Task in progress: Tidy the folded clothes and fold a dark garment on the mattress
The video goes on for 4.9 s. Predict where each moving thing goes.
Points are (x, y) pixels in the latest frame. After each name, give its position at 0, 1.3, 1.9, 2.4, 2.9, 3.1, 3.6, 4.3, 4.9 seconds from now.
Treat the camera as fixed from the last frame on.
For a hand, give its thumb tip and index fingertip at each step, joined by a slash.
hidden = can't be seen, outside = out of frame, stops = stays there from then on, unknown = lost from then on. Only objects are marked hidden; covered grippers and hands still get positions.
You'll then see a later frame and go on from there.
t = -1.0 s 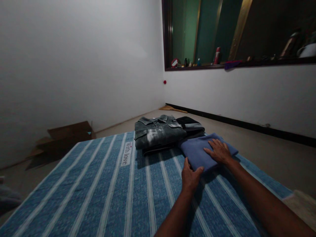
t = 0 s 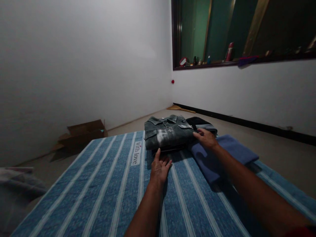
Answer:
left hand: (160, 150)/(162, 150) (153, 140)/(156, 143) (153, 143)/(152, 143) stops
right hand: (194, 133)/(196, 130) (185, 132)/(187, 128) (185, 131)/(187, 127) (210, 121)/(211, 123) (207, 124)/(207, 129) (207, 124)/(207, 126) (211, 123)/(212, 125) (212, 125)/(215, 127) (211, 124)/(215, 126)

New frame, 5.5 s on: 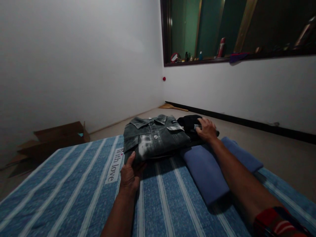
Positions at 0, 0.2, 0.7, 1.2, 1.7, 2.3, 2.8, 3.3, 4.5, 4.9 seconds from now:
folded blue garment: (212, 166) (212, 166) (212, 166) (212, 166) (212, 166) (212, 166) (212, 166) (212, 166) (219, 164) (221, 164)
left hand: (136, 153)/(135, 153) (136, 153)/(134, 151) (136, 153)/(135, 152) (136, 153)/(135, 152) (136, 153)/(134, 151) (136, 153)/(135, 152) (136, 153)/(134, 151) (136, 153)/(135, 151) (206, 173)/(203, 174) (210, 175)/(207, 172)
right hand: (196, 128)/(198, 119) (189, 145)/(183, 131) (189, 136)/(186, 132) (189, 141)/(186, 136) (182, 120)/(183, 118) (180, 128)/(181, 124) (185, 126)/(188, 123) (208, 158)/(207, 150) (231, 146)/(237, 151) (236, 148)/(242, 154)

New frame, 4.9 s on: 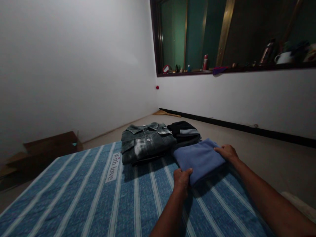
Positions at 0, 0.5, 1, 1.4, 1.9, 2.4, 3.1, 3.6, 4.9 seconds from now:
folded blue garment: (199, 159) (200, 160) (199, 159) (198, 159) (196, 163) (192, 172) hidden hidden hidden
left hand: (192, 169)/(191, 168) (192, 169)/(191, 170) (190, 169)/(181, 163) (201, 163)/(190, 154) (205, 166)/(192, 156) (208, 176)/(198, 164) outside/(174, 217) outside outside
right hand: (215, 148)/(220, 152) (214, 148)/(219, 152) (213, 145)/(217, 147) (198, 150)/(200, 144) (200, 152)/(202, 146) (201, 152)/(203, 148) (153, 206)/(154, 201) outside outside

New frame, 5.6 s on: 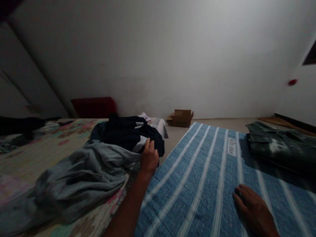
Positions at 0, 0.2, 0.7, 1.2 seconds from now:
dark jeans: (127, 124) (127, 124) (127, 124) (133, 131)
navy garment with pale patch: (134, 139) (134, 139) (136, 140) (143, 141)
left hand: (154, 150)/(155, 141) (147, 148)/(152, 140) (147, 143)/(149, 142) (145, 136)/(144, 136)

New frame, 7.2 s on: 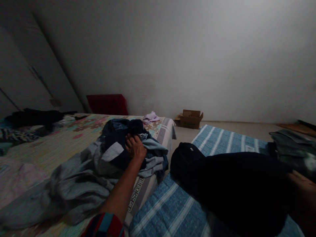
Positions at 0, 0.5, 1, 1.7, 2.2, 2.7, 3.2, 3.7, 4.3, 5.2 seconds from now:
dark jeans: hidden (230, 188) (248, 195) (259, 208) (245, 194) (260, 191) (261, 196) (258, 195) (257, 196) (275, 204)
navy garment with pale patch: (123, 148) (151, 142) stops
left hand: (141, 147)/(135, 135) (164, 155)/(165, 148) (190, 175)/(189, 173) (192, 164)/(193, 164) unknown

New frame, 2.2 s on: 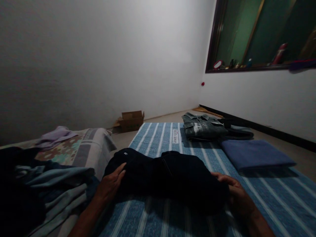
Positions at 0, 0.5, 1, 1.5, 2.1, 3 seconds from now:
dark jeans: (168, 176) (176, 167) (176, 170) (175, 170) (176, 171) (181, 171)

